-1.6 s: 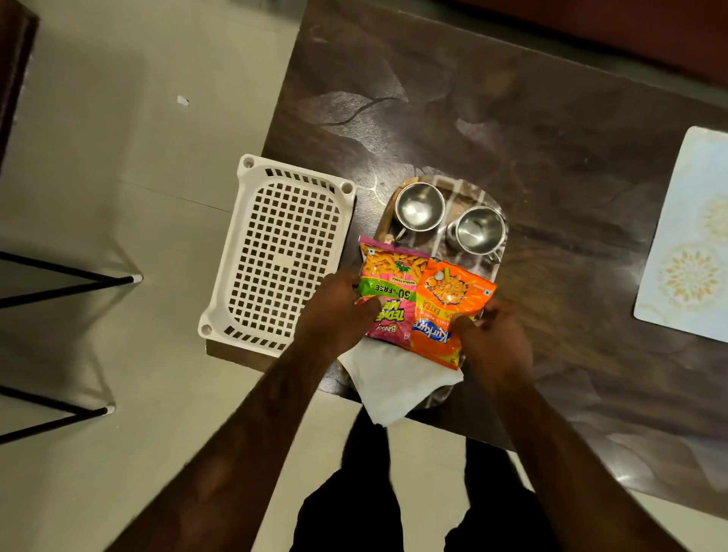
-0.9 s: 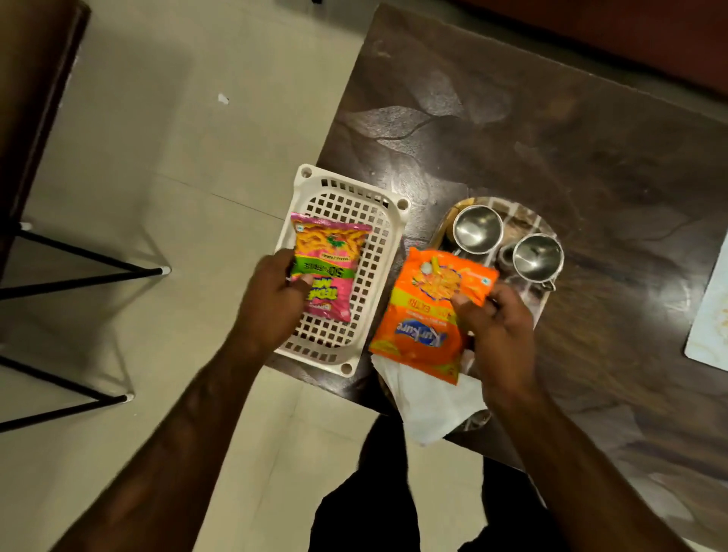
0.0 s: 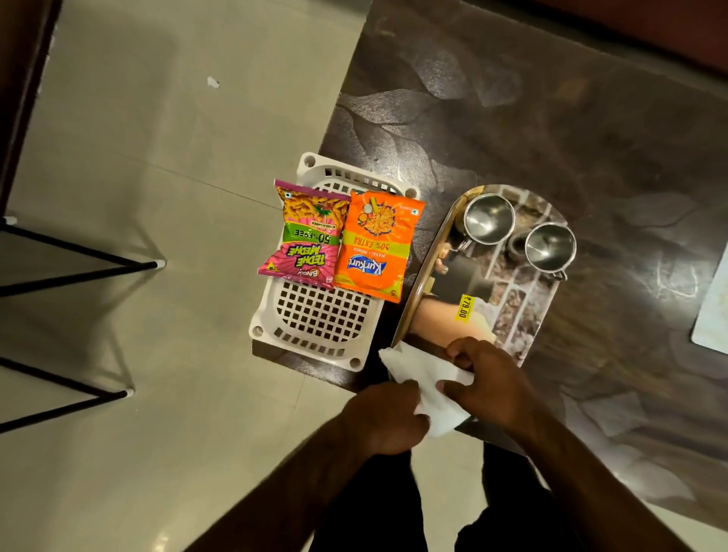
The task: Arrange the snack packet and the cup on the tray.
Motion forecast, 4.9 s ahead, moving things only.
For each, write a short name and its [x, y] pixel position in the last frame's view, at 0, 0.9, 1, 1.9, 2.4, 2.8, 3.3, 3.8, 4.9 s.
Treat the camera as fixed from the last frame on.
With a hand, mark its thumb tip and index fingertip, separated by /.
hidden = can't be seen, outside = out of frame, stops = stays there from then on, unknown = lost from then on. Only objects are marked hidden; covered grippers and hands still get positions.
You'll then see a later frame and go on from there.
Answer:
pink snack packet: [309, 234] [309, 234] [309, 234] [309, 234] [309, 234] [309, 234] [309, 234] [309, 234] [323, 241]
orange snack packet: [378, 245] [378, 245] [378, 245] [378, 245] [378, 245] [378, 245] [378, 245] [379, 242] [516, 319]
white paper napkins: [431, 386] [323, 337] [316, 333] [342, 324] stops
left hand: [427, 417]/[415, 402] [308, 333]/[297, 314] [295, 328]/[269, 317] [481, 253]/[489, 190] [483, 257]/[494, 195] [485, 249]/[487, 197] [487, 248]/[483, 197] [362, 293]/[368, 278] [341, 262]/[310, 229]
right hand: [438, 388]/[445, 358] [392, 341]/[387, 315] [429, 339]/[419, 317] [527, 259]/[570, 231] [570, 248]/[572, 226] [583, 251]/[568, 229] [608, 261]/[603, 235] [387, 254]/[402, 240] [522, 323]/[536, 318]

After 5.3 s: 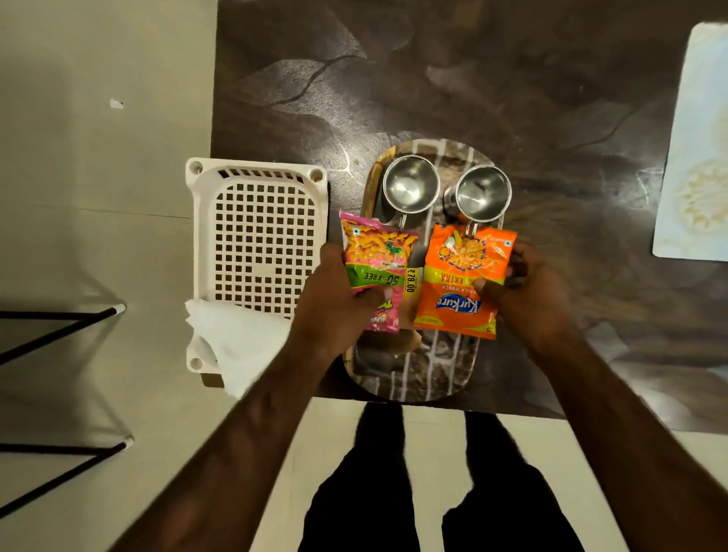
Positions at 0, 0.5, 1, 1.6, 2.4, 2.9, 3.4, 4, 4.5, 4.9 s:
pink snack packet: [375, 273] [390, 267] stops
white paper napkins: [241, 340] [241, 340] [261, 352] [244, 354] [348, 402] [421, 371] [409, 362] stops
white plastic basket: [259, 269] [259, 269] [259, 269] [259, 269] [259, 269] [259, 269] [259, 269] [265, 278] [267, 287] [262, 288]
left hand: [393, 288]/[359, 260] [408, 281]/[358, 248] [225, 318]/[189, 299] [253, 351]/[203, 323] [335, 401]/[329, 366] [400, 384]/[382, 373] [377, 385]/[357, 395] [281, 369]/[288, 367] [276, 372]/[286, 369] [366, 441]/[370, 424]
right hand: [472, 284]/[490, 248] [475, 286]/[490, 245] [507, 307]/[503, 294] [257, 341]/[264, 306] [371, 391]/[361, 374] [468, 354]/[470, 339] [470, 343]/[472, 324] [462, 340]/[450, 329] [474, 318]/[461, 310] [518, 185]/[507, 171]

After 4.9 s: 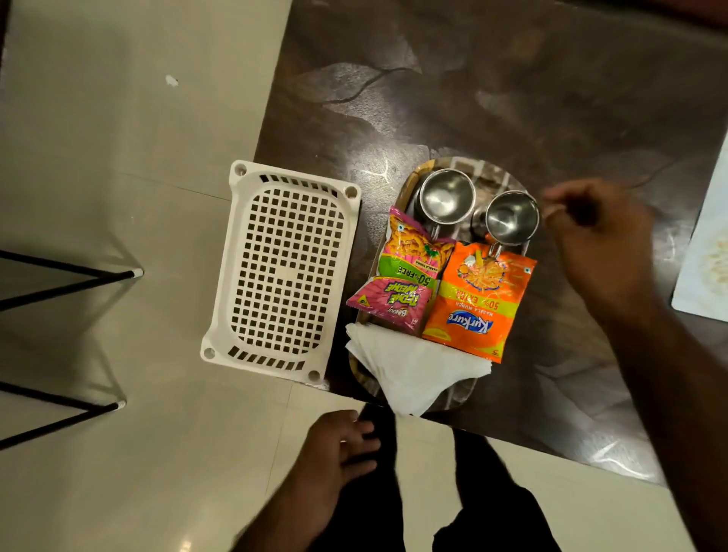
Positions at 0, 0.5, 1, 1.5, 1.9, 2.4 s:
pink snack packet: [405, 273] [405, 273] [405, 273] [569, 265] outside outside
orange snack packet: [479, 299] [479, 299] [479, 299] [587, 364] outside outside
white paper napkins: [412, 366] [412, 366] [412, 366] [470, 342] [704, 274] outside
steel cup: [447, 197] [447, 197] [447, 197] [688, 253] outside outside
steel cup: [512, 217] [512, 217] [512, 217] [707, 334] outside outside
patterned serving tray: [441, 285] [442, 287] [449, 312] [573, 321] outside outside
left hand: [359, 438]/[364, 423] [403, 419]/[408, 410] [405, 435]/[399, 420] [469, 378]/[467, 336] [727, 293]/[697, 252] outside
right hand: [551, 215]/[543, 199] [447, 144]/[453, 154] [478, 163]/[478, 177] outside/[705, 243] outside outside

